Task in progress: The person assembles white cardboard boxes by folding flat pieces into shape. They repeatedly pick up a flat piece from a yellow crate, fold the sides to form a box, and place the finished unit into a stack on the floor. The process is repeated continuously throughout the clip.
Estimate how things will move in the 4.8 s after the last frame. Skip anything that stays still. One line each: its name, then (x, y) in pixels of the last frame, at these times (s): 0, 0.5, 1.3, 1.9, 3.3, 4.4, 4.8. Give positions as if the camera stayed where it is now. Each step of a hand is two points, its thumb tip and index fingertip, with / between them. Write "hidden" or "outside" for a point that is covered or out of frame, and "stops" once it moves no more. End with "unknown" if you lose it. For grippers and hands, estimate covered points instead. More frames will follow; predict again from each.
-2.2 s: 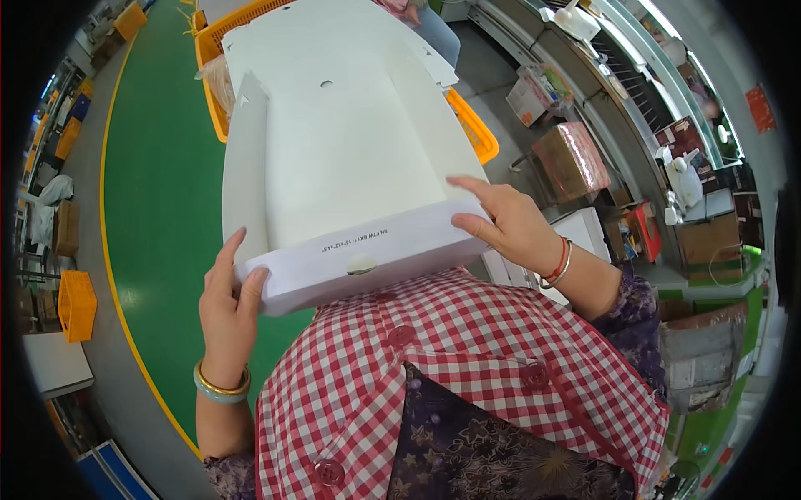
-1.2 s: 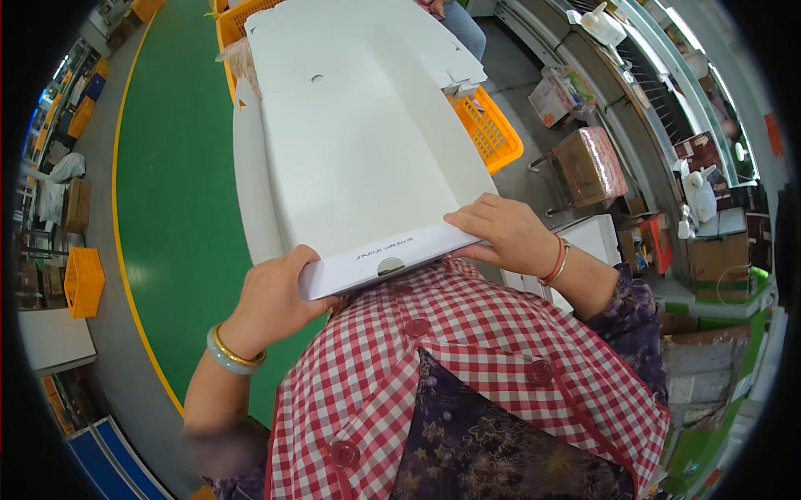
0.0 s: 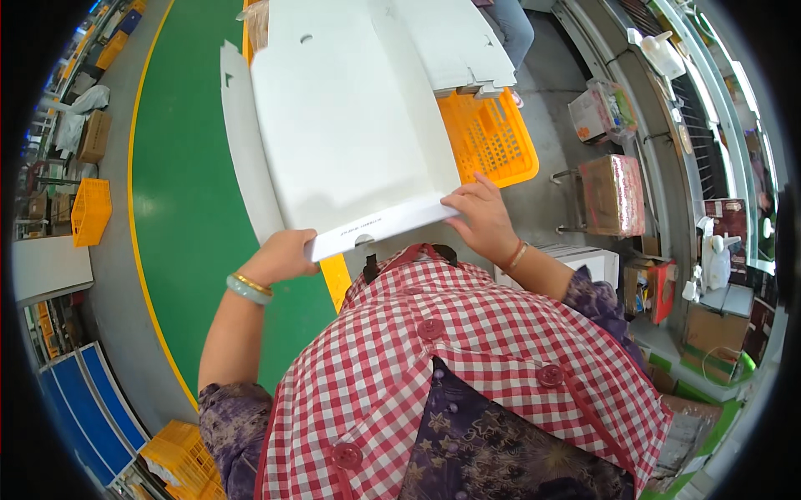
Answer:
white cardboard box: (344, 131) (353, 129) (356, 121) (354, 132) (359, 114) (358, 115) (351, 121)
left hand: (313, 268)/(310, 252) (379, 252)/(372, 228) (412, 228)/(404, 228) (314, 266)/(317, 257) (341, 262)/(335, 259) (324, 275)/(330, 261) (324, 277)/(320, 269)
right hand: (449, 221)/(446, 202) (439, 239)/(438, 224) (433, 237)/(430, 235) (436, 240)/(438, 238) (440, 242)/(451, 225) (445, 229)/(443, 228) (447, 242)/(442, 238)

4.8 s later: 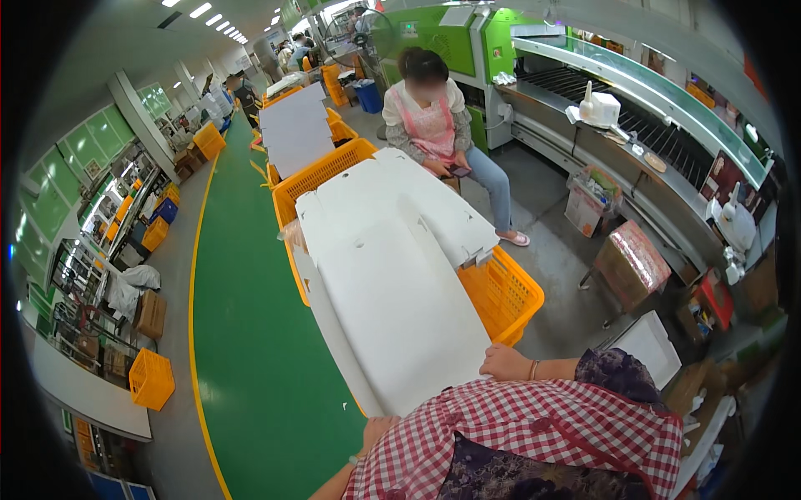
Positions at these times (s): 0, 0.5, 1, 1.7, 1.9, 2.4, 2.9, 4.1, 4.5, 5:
white cardboard box: (394, 312) (398, 315) (400, 312) (406, 298) (404, 295) (406, 298) (402, 302) (420, 338) stops
left hand: (400, 429)/(397, 424) (399, 430)/(395, 427) (404, 428)/(399, 427) (455, 378)/(451, 376) (482, 379)/(482, 374) (492, 374)/(490, 362) (492, 377)/(485, 368) (489, 399)/(490, 386) (488, 405)/(490, 390) (487, 401)/(486, 384)
right hand: (490, 376)/(486, 376) (485, 378)/(485, 377) (492, 378)/(492, 377) (495, 371)/(488, 370) (498, 366)/(490, 365) (506, 365)/(496, 354) (502, 367)/(493, 361) (513, 377)/(504, 370) (515, 378)/(506, 372) (506, 389)/(499, 384)

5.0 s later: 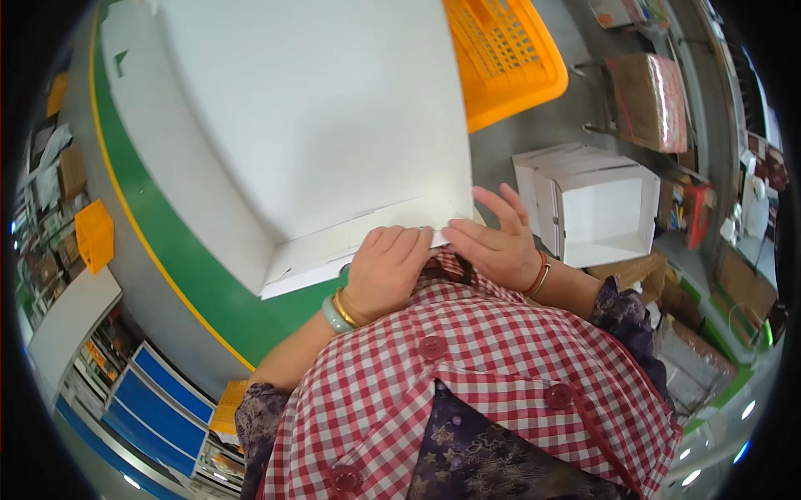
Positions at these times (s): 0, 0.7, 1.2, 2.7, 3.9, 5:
white cardboard box: (313, 112) (319, 92) (338, 46) (304, 292) (412, 322) (443, 325)
left hand: (426, 257)/(430, 230) (321, 245)/(315, 238) (407, 210)/(403, 202) (160, 265)/(135, 179) (326, 321)/(328, 287) (389, 325)/(399, 283)
right hand: (463, 241)/(454, 235) (459, 198)/(459, 196) (339, 145)/(344, 109) (541, 292)/(547, 267) (435, 264)/(439, 229) (475, 287)/(492, 254)

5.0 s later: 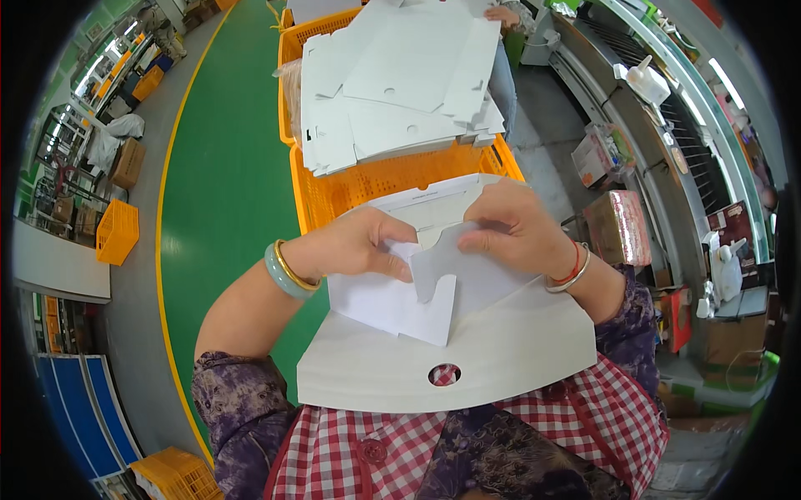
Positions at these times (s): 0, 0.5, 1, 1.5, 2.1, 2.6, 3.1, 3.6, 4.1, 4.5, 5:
white cardboard box: (444, 287) (448, 278) (424, 258) (415, 238) (404, 224) (393, 221) (367, 186) (349, 210) (364, 249) (369, 291) (326, 220)
left hand: (409, 282)/(420, 261) (405, 247)/(413, 223) (372, 285)/(369, 249) (315, 314)/(340, 278) (315, 282)/(314, 275) (259, 207)/(267, 198) (231, 153)/(239, 158) (233, 194)/(243, 198) (249, 224)/(259, 209) (289, 288)/(273, 276) (302, 354)/(279, 344)
right hand: (465, 246)/(474, 228) (466, 227)/(482, 214) (467, 271)/(475, 257) (494, 262)/(503, 257) (509, 246)/(504, 209) (481, 168)/(475, 131) (453, 115)/(440, 106) (409, 274)/(372, 203) (413, 230)/(401, 180) (425, 259)/(449, 225) (462, 270)/(471, 248)

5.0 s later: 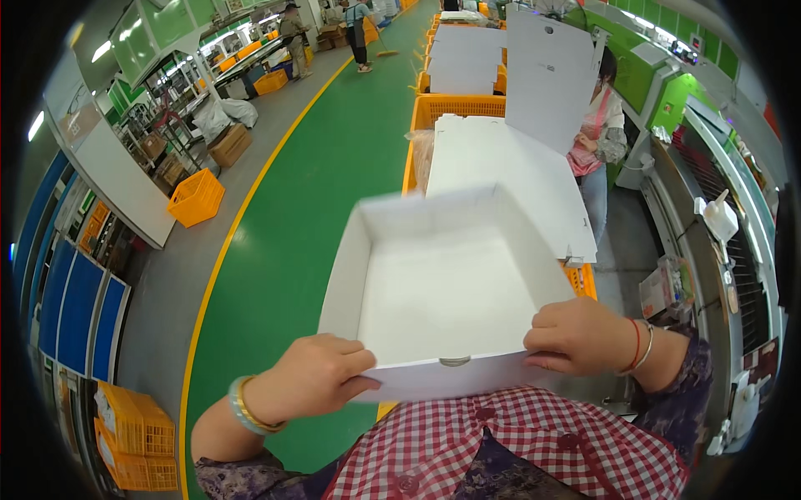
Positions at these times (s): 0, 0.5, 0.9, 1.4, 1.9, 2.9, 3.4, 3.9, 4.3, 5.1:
white cardboard box: (444, 294) (485, 285) (483, 286) (484, 289) (486, 285) stops
left hand: (375, 389)/(361, 374) (432, 364)/(435, 361) (436, 366)/(437, 360) (437, 366)/(436, 362) (439, 368)/(437, 364) (437, 361)/(435, 356) (435, 365)/(429, 360) (433, 366)/(427, 363) (429, 367)/(423, 365) (427, 369)/(421, 367)
right hand: (531, 364)/(543, 350) (508, 373)/(510, 370) (515, 371)/(514, 363) (517, 365)/(519, 364) (517, 377)/(523, 366) (524, 374)/(525, 372) (523, 376)/(529, 372) (524, 378)/(529, 373) stops

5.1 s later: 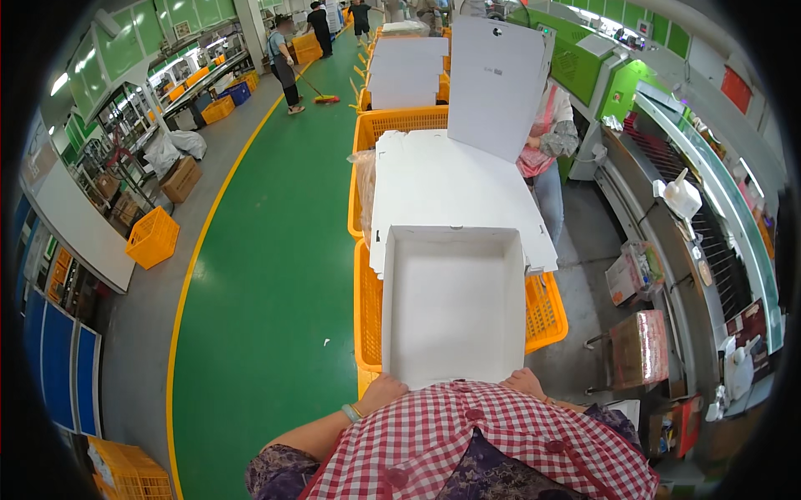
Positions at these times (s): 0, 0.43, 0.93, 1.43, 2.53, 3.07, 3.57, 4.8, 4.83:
white cardboard box: (454, 306) (455, 304) (451, 299) (454, 297) (609, 400) (596, 396) (590, 398) (585, 389) (586, 390)
left hand: (405, 396)/(399, 396) (407, 393)/(400, 391) (429, 387)/(429, 380) (434, 377)/(429, 375) (473, 398)/(485, 393) (508, 391)/(511, 387) (510, 395)/(515, 390) (582, 342)/(582, 340) (582, 342)/(582, 341)
right hand: (503, 391)/(501, 387) (508, 391)/(499, 384) (490, 385)/(488, 379) (488, 378)/(492, 377) (547, 454)/(550, 456) (536, 437)/(538, 441) (533, 435)/(535, 436) (613, 397)/(633, 396) (621, 396)/(643, 393)

